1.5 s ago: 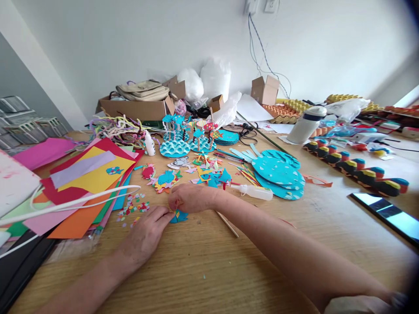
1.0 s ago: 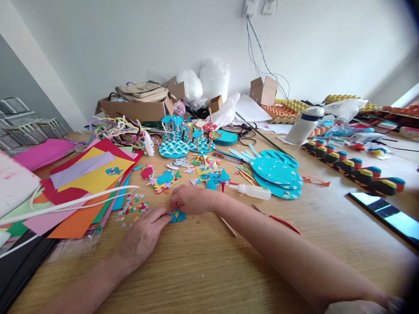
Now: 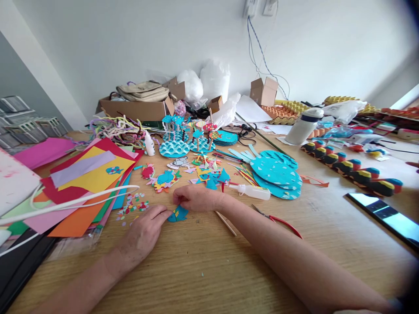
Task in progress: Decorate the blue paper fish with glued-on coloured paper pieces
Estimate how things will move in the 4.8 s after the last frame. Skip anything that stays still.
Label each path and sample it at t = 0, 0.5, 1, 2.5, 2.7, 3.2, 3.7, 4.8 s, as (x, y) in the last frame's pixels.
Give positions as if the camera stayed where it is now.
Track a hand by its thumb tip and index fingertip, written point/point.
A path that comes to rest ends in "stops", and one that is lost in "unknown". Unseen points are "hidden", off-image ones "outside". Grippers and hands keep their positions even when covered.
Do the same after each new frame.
right hand: (185, 205)/(175, 207) (191, 202)/(188, 205) (193, 204)/(187, 207) (191, 205)/(187, 206) (192, 204)/(188, 206) (191, 206)/(187, 207) (191, 205)/(187, 207) (183, 209)/(174, 211)

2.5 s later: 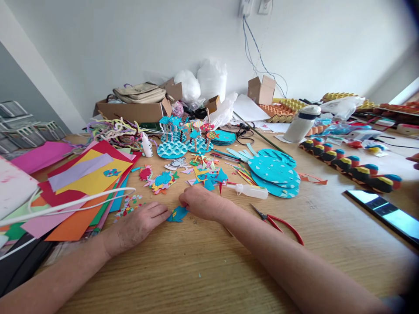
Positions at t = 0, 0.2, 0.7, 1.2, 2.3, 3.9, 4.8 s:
right hand: (189, 206)/(185, 207) (189, 205)/(185, 207) (188, 206)/(185, 208) (188, 206)/(185, 208) (181, 210)/(172, 212) (182, 190)/(172, 181) (183, 190)/(174, 186)

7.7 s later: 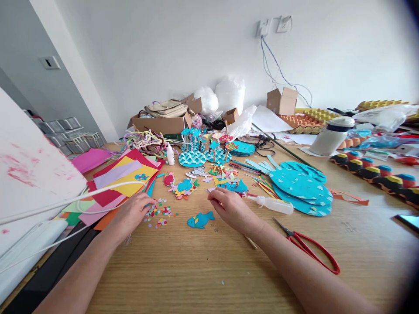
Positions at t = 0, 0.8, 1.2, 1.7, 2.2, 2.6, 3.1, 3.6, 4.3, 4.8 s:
tiny pink paper piece: hidden hidden hidden hidden hidden hidden hidden hidden (176, 202) (192, 203)
left hand: (150, 204)/(156, 205) (143, 211)/(159, 202) (142, 205)/(153, 207) (140, 204)/(148, 205) (144, 205)/(152, 207) (144, 211)/(153, 218) (143, 206)/(153, 208) (144, 204)/(154, 205) (174, 206)/(178, 201) (196, 203)/(195, 203)
right hand: (213, 199)/(209, 202) (213, 201)/(209, 205) (209, 206)/(202, 208) (159, 221)/(152, 219) (168, 206)/(162, 209) (166, 209)/(163, 213) (157, 214)/(158, 211) (156, 210)/(156, 209) (175, 202)/(178, 205) (191, 202)/(193, 206)

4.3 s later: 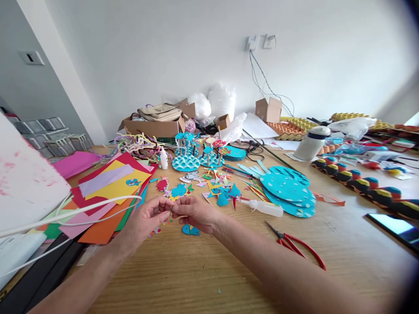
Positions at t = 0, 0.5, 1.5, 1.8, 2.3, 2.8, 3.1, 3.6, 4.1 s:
tiny pink paper piece: (172, 208) (189, 209) (194, 210) (194, 210) (195, 210) (196, 216) (196, 220) (193, 224) hidden
left hand: (170, 212)/(174, 207) (193, 209)/(192, 208) (193, 211)/(193, 212) (194, 211)/(193, 216) (193, 214)/(191, 217) (193, 218)/(195, 220) (183, 230)/(190, 236) (177, 234)/(190, 235) (177, 235)/(190, 234)
right hand: (171, 208)/(175, 211) (188, 208)/(190, 212) (195, 210)/(196, 214) (196, 210)/(195, 215) (199, 212)/(196, 215) (201, 218)/(198, 221) (202, 225)/(199, 227) (198, 225)/(194, 228) (197, 226)/(195, 229)

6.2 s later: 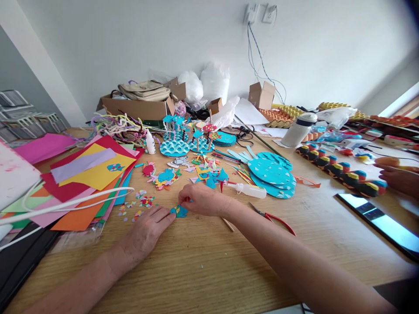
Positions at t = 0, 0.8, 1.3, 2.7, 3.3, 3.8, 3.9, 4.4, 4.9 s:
left hand: (161, 220)/(176, 217) (162, 219)/(175, 219) (164, 218)/(175, 218) (162, 217)/(176, 216) (163, 217)/(176, 216) (163, 218)/(177, 216) (164, 217)/(178, 215) (161, 217)/(176, 216) (139, 200)/(139, 204)
right hand: (185, 205)/(181, 208) (190, 217)/(178, 216) (188, 218)/(177, 216) (190, 217)/(178, 216) (190, 217)/(177, 216) (192, 215)/(178, 215) (191, 216)/(178, 215) (195, 212)/(181, 211) (200, 198)/(195, 198)

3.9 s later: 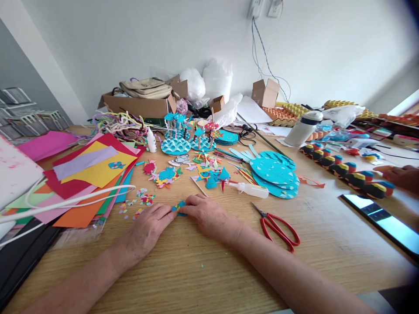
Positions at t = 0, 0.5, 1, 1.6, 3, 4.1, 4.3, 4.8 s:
left hand: (164, 216)/(178, 214) (161, 215)/(176, 214) (139, 198)/(140, 202) (132, 210)/(141, 210) (128, 198)/(134, 200) (131, 199)/(131, 203) (130, 198)/(130, 203) (132, 194)/(130, 200)
right hand: (191, 215)/(178, 214) (195, 211)/(182, 209) (201, 197)/(195, 197) (200, 198)/(194, 200) stops

